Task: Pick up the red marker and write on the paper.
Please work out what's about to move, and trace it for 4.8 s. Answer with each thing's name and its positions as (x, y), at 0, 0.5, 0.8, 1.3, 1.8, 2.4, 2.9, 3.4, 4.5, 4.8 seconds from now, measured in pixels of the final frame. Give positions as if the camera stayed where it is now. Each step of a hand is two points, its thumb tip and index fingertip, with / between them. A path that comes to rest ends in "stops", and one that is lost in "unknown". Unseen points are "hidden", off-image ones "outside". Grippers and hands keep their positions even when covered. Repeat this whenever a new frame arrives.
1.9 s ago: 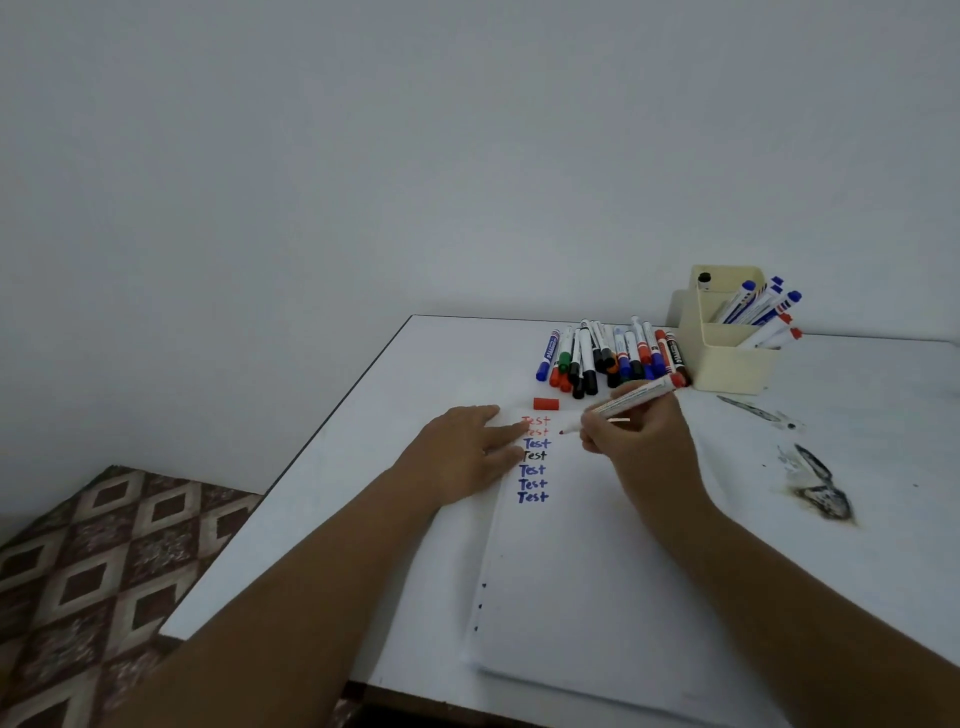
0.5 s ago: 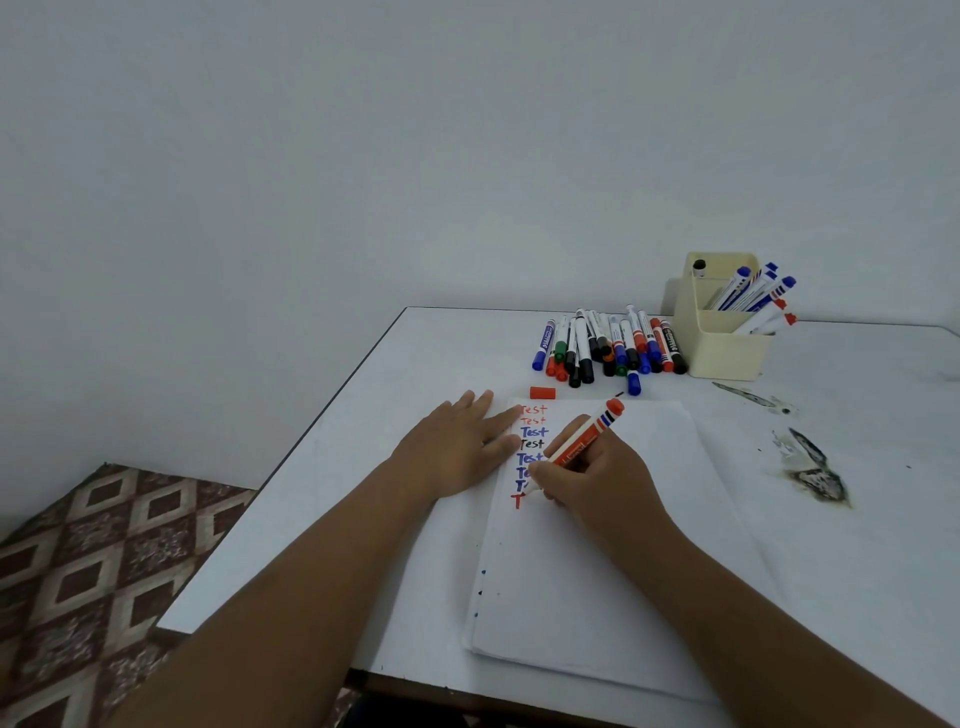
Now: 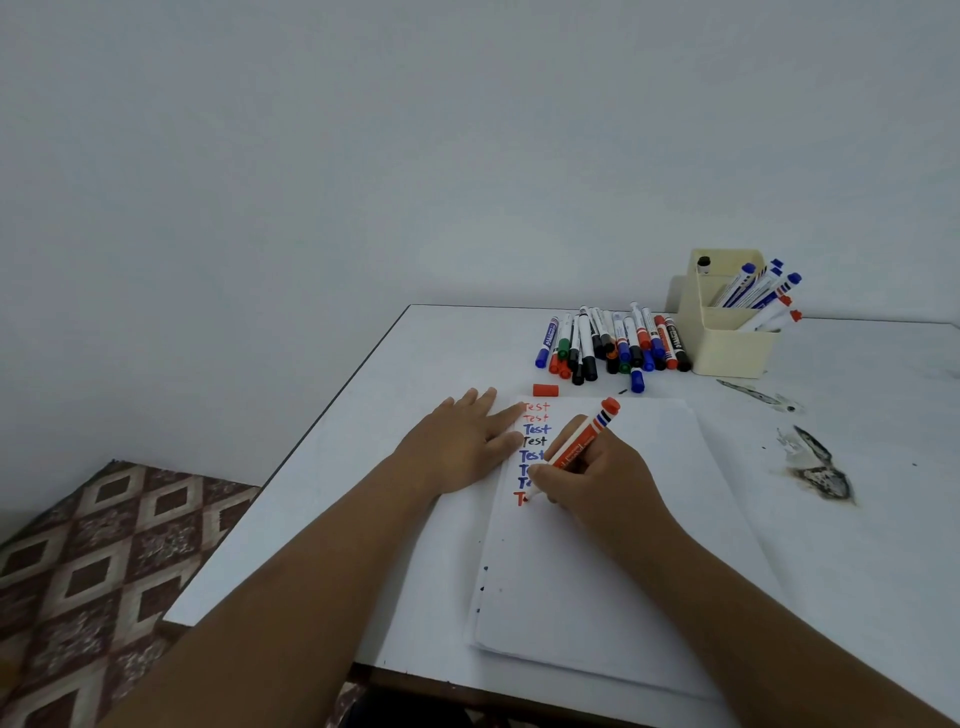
red marker: (576, 444) (582, 441) (589, 440) (588, 440) (645, 423) (631, 415) (614, 412) (606, 413) (642, 408) (650, 382)
red marker cap: (546, 390) (546, 390) (546, 390) (546, 390) (546, 390) (549, 385) (530, 391) (537, 401) (578, 383) (581, 383)
left hand: (520, 432)/(521, 398) (520, 433)/(520, 399) (519, 432)/(520, 399) (519, 432)/(520, 399) (531, 408)/(512, 404) (547, 386)/(554, 387) (523, 394)/(536, 390) (532, 402)/(546, 399) (540, 411)/(531, 392) (542, 420)/(531, 393)
right hand: (530, 461)/(547, 459) (538, 464)/(561, 466) (547, 454)/(572, 461) (550, 456)/(573, 458) (597, 416)/(601, 410) (623, 411)/(632, 402) (618, 413)/(615, 400) (609, 411)/(606, 400) (655, 401)/(633, 401) (663, 372)/(669, 362)

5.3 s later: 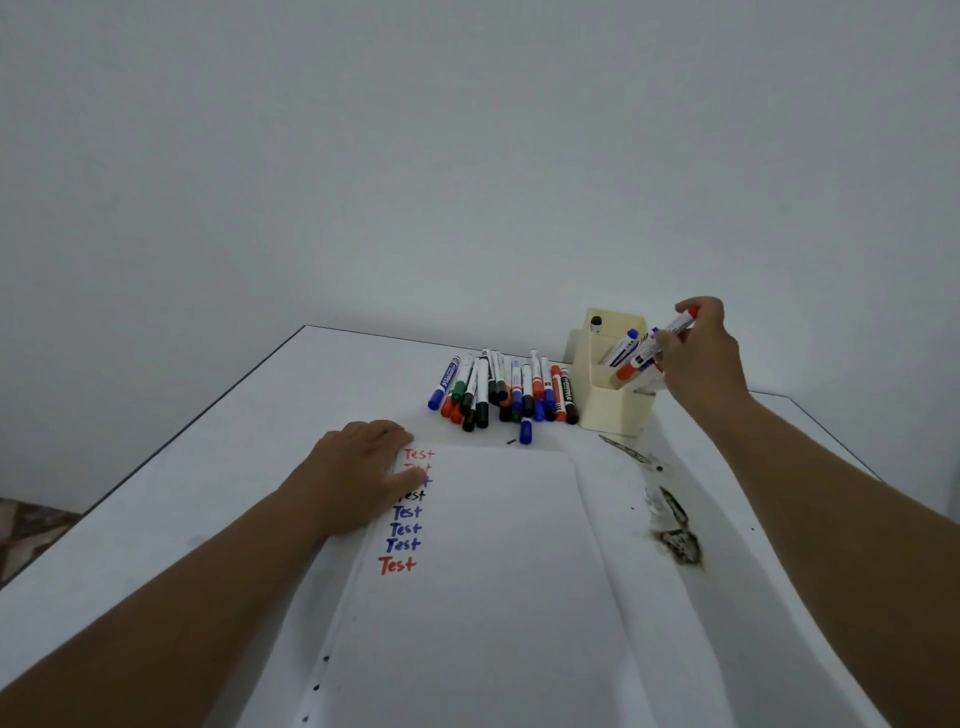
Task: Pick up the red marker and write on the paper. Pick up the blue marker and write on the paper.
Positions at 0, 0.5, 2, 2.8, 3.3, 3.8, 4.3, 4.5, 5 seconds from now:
red marker: (654, 345) (637, 372) stops
blue marker: (446, 380) (446, 380) (446, 380) (407, 399) (519, 441) (474, 467) (488, 501) stops
blue marker cap: (437, 401) (437, 401) (437, 401) (369, 412) hidden hidden hidden hidden (315, 494)
left hand: (423, 468)/(411, 432) (426, 471)/(407, 445) (445, 421)/(436, 391) (362, 407)/(364, 420) (459, 455)/(474, 451) (414, 513)/(425, 488) (356, 479)/(399, 459) (358, 457)/(385, 433) (383, 537)/(405, 490)
right hand: (669, 330)/(680, 312) (633, 358)/(659, 312) (507, 502)/(523, 463) (511, 499)/(525, 460) (496, 438)/(495, 429) (457, 456)/(452, 478) (476, 486)/(470, 507) (471, 492)/(469, 510) (435, 533)/(468, 505)

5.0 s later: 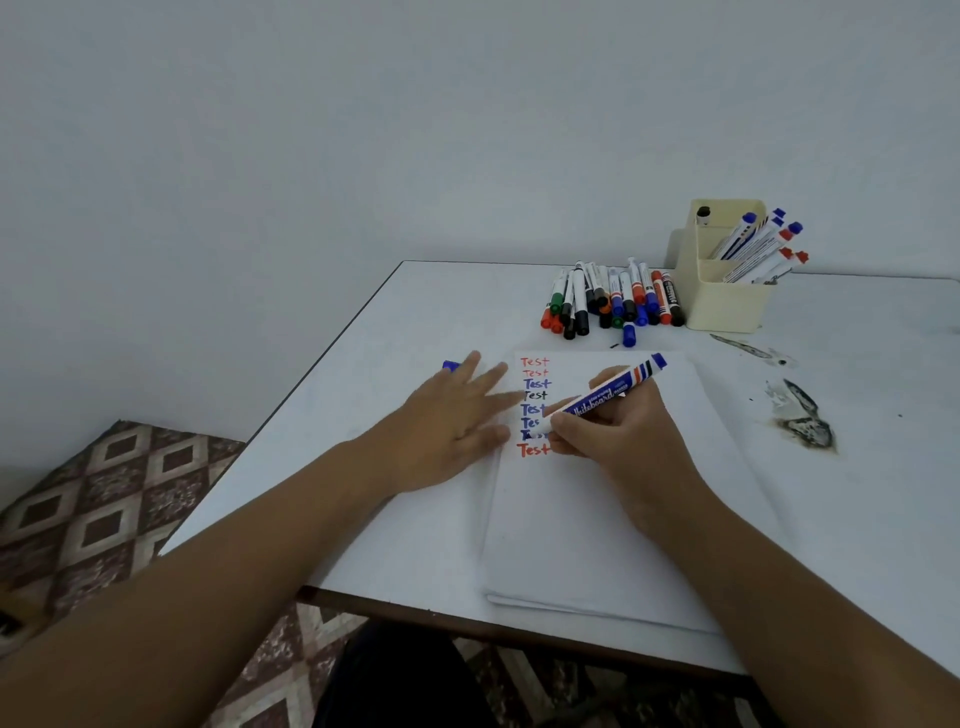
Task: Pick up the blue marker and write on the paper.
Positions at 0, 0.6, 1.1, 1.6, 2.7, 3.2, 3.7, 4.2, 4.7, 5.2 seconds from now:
blue marker: (600, 395) (581, 406) (588, 404) (585, 408) (598, 399) (635, 382) (621, 385) (600, 394) (594, 402) (604, 392)
blue marker cap: (450, 366) (450, 366) (450, 366) (450, 366) (450, 366) (451, 383) (496, 381) (523, 388) (533, 397) (544, 385)
left hand: (504, 424)/(518, 388) (507, 440)/(525, 410) (508, 438)/(526, 410) (508, 438)/(526, 410) (509, 439)/(527, 409) (458, 388)/(467, 353) (485, 390)/(500, 377) (515, 397)/(525, 376) (520, 401)/(522, 403) (542, 398)/(545, 377)
right hand: (552, 417)/(581, 394) (539, 433)/(556, 415) (547, 427)/(564, 410) (545, 436)/(560, 417) (561, 428)/(571, 411) (589, 390)/(602, 380) (599, 392)/(604, 375) (578, 401)/(587, 386) (567, 406)/(581, 400) (586, 396)/(590, 382)

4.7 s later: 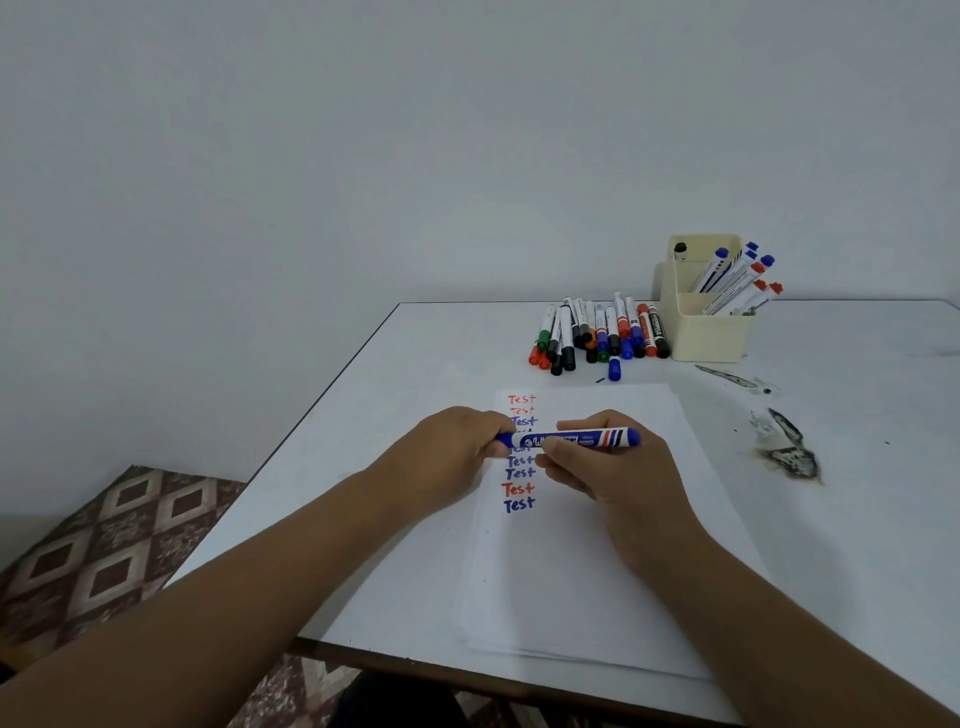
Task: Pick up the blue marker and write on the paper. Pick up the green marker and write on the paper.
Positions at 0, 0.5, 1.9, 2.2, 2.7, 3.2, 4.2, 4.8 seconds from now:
blue marker: (573, 440) (582, 429) (702, 230) (691, 268) hidden hidden hidden hidden
blue marker cap: (504, 440) (513, 428) (684, 272) hidden hidden hidden hidden hidden
left hand: (504, 440)/(506, 442) (525, 437)/(528, 415) (527, 395)/(513, 383) (525, 392)/(511, 381) (526, 391)/(511, 381) (522, 379)/(515, 362) (541, 350)/(540, 343) (530, 350)/(527, 357)
right hand: (546, 445)/(559, 438) (564, 434)/(569, 420) (706, 213)/(708, 199) (705, 248)/(707, 249) (588, 356)/(597, 309) (570, 401)/(577, 367) stops

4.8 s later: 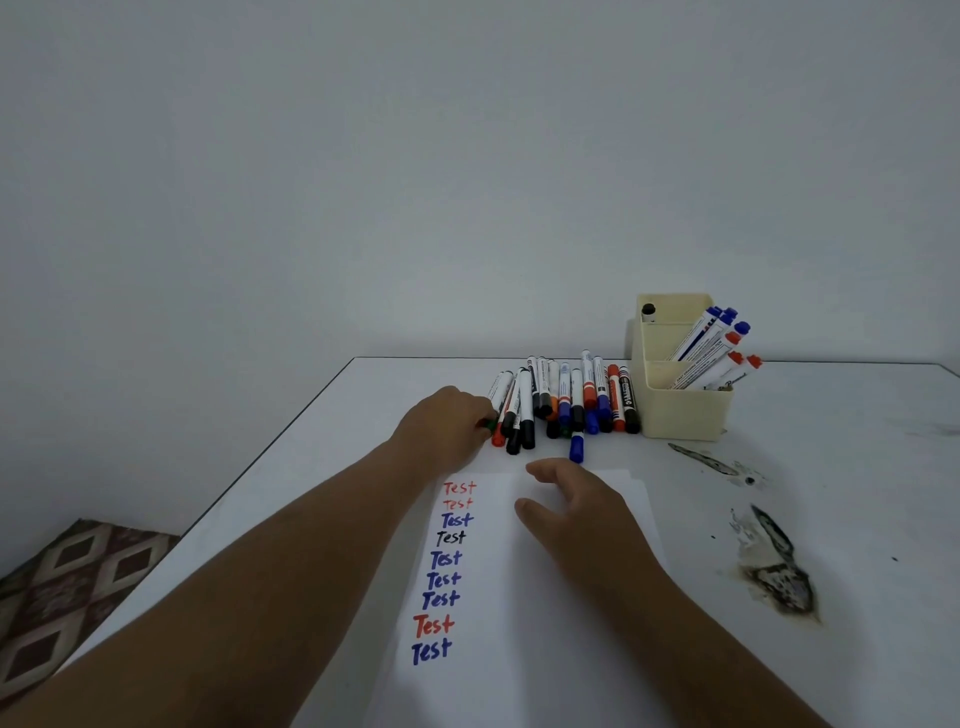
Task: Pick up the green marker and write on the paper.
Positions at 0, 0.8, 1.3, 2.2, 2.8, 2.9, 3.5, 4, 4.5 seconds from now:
green marker: (498, 395) (488, 392) (549, 440) (581, 468) (582, 461) (579, 460) (586, 469) (515, 514) (464, 615)
green marker cap: (487, 420) (476, 398) (507, 447) (473, 454) (453, 458) (457, 459) (460, 468) stops
left hand: (482, 423)/(480, 430) (463, 398)/(475, 394) (484, 459)/(491, 439) (545, 480)/(538, 474) (457, 470)/(476, 420) (460, 468)/(479, 421) (438, 542)/(440, 485) stops
right hand: (521, 494)/(528, 457) (522, 493)/(528, 457) (573, 435)/(600, 424) (571, 458)/(577, 451) (590, 441)/(604, 431) (588, 442)/(600, 433) (591, 437)/(582, 451) (461, 542)/(482, 510) (410, 643)/(424, 649)

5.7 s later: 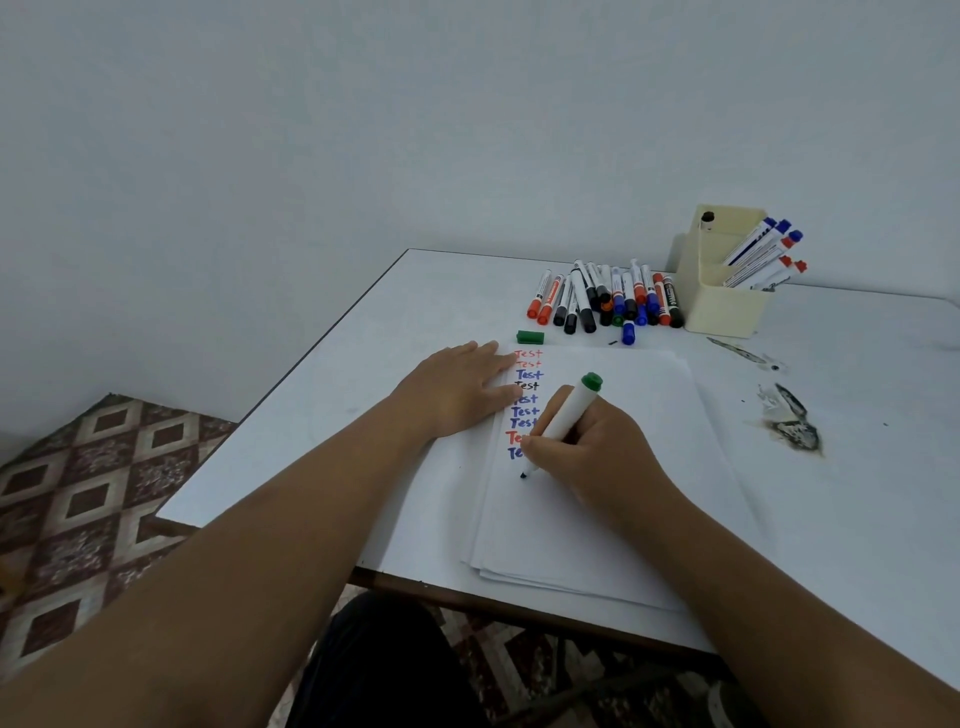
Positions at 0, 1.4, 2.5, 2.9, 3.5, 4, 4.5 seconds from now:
green marker: (562, 422) (625, 383) (611, 368) (615, 365) (624, 364) (741, 344) (830, 398)
green marker cap: (530, 338) (530, 338) (545, 340) (557, 330) (595, 318) (727, 305) (816, 368)
left hand: (518, 385)/(514, 348) (530, 355)/(513, 336) (537, 346)/(555, 337) (553, 336)/(572, 330) (586, 397)/(553, 319) (617, 382)/(565, 366) (795, 425)/(756, 378)
right hand: (526, 440)/(536, 444) (587, 381)/(605, 370) (618, 364)/(602, 351) (620, 360)/(606, 343) (635, 361)/(617, 346) (753, 344)/(744, 331) (837, 404)/(833, 399)

